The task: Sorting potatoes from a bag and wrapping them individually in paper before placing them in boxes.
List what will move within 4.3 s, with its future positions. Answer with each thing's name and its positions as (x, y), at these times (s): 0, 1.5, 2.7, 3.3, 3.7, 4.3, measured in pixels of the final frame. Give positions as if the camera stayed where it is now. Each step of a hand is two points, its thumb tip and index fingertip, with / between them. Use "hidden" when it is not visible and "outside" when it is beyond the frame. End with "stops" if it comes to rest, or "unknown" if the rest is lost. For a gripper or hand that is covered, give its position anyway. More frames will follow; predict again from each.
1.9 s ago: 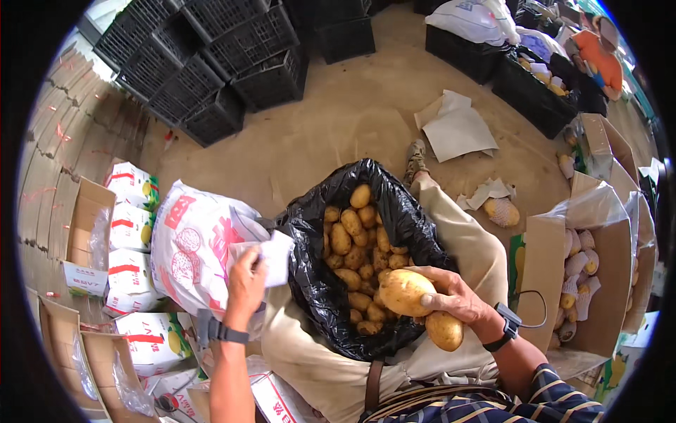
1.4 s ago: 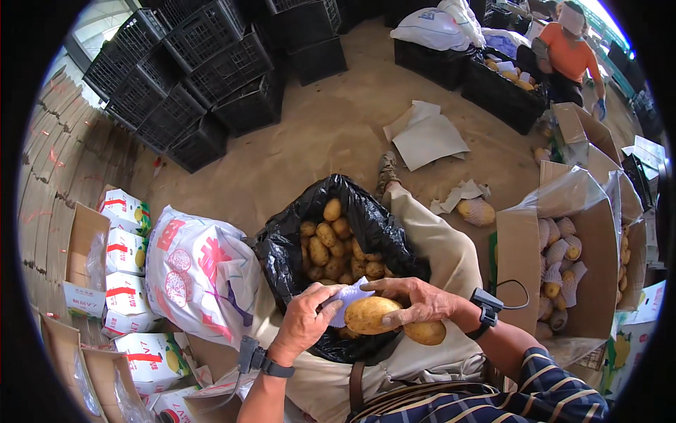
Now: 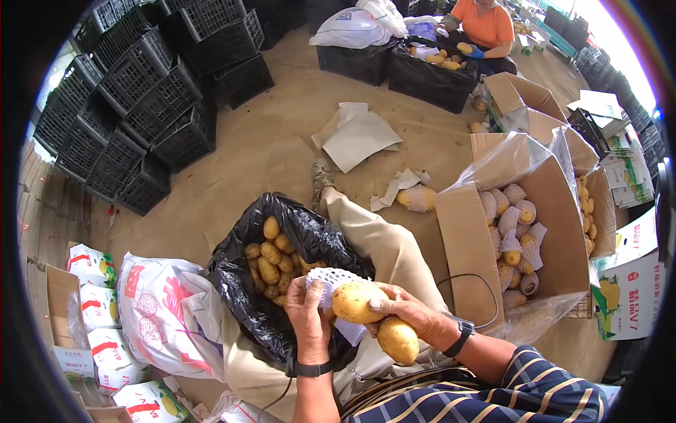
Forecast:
white foam net sleeve: (350, 330) (357, 335) (344, 302) (326, 295) (335, 313) (325, 301)
yellow potato: hidden hidden (329, 315) (322, 318) (335, 333) (324, 330)
left hand: (314, 282)/(315, 276) (353, 321)/(347, 320) (339, 315)/(320, 312) (338, 324)/(306, 296) (340, 347)/(327, 317) (317, 334)/(317, 318)
right hand: (372, 302)/(357, 296) (386, 303)/(374, 326) (350, 301)/(353, 291) (341, 296)/(331, 286) (337, 320)/(323, 303) (325, 297)/(334, 290)

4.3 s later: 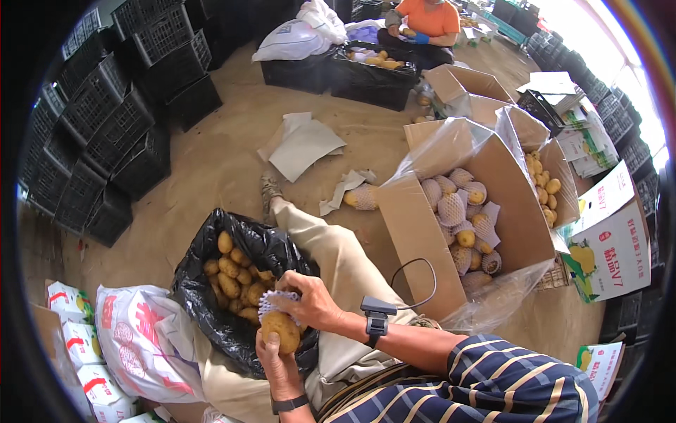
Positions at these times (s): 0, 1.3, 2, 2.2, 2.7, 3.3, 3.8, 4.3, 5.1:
white foam net sleeve: (277, 304) (518, 219) hidden hidden hidden hidden hidden hidden hidden
yellow potato: (280, 332) (519, 228) hidden hidden hidden hidden hidden hidden hidden
left hand: (272, 335)/(273, 322) (314, 327)/(306, 320) (330, 339)/(319, 339) (316, 341)/(302, 337) (308, 352)/(305, 350) (323, 371)/(320, 372) (237, 353)/(236, 340) (166, 268)/(167, 278) (193, 146)/(194, 153)
right hand: (274, 298)/(283, 292) (512, 233)/(525, 214) (441, 248)/(446, 235) (437, 246)/(435, 238) (441, 270)/(442, 262) (459, 289)/(466, 283) (419, 289)/(439, 301) (328, 267)/(324, 296) (301, 236)/(286, 247)

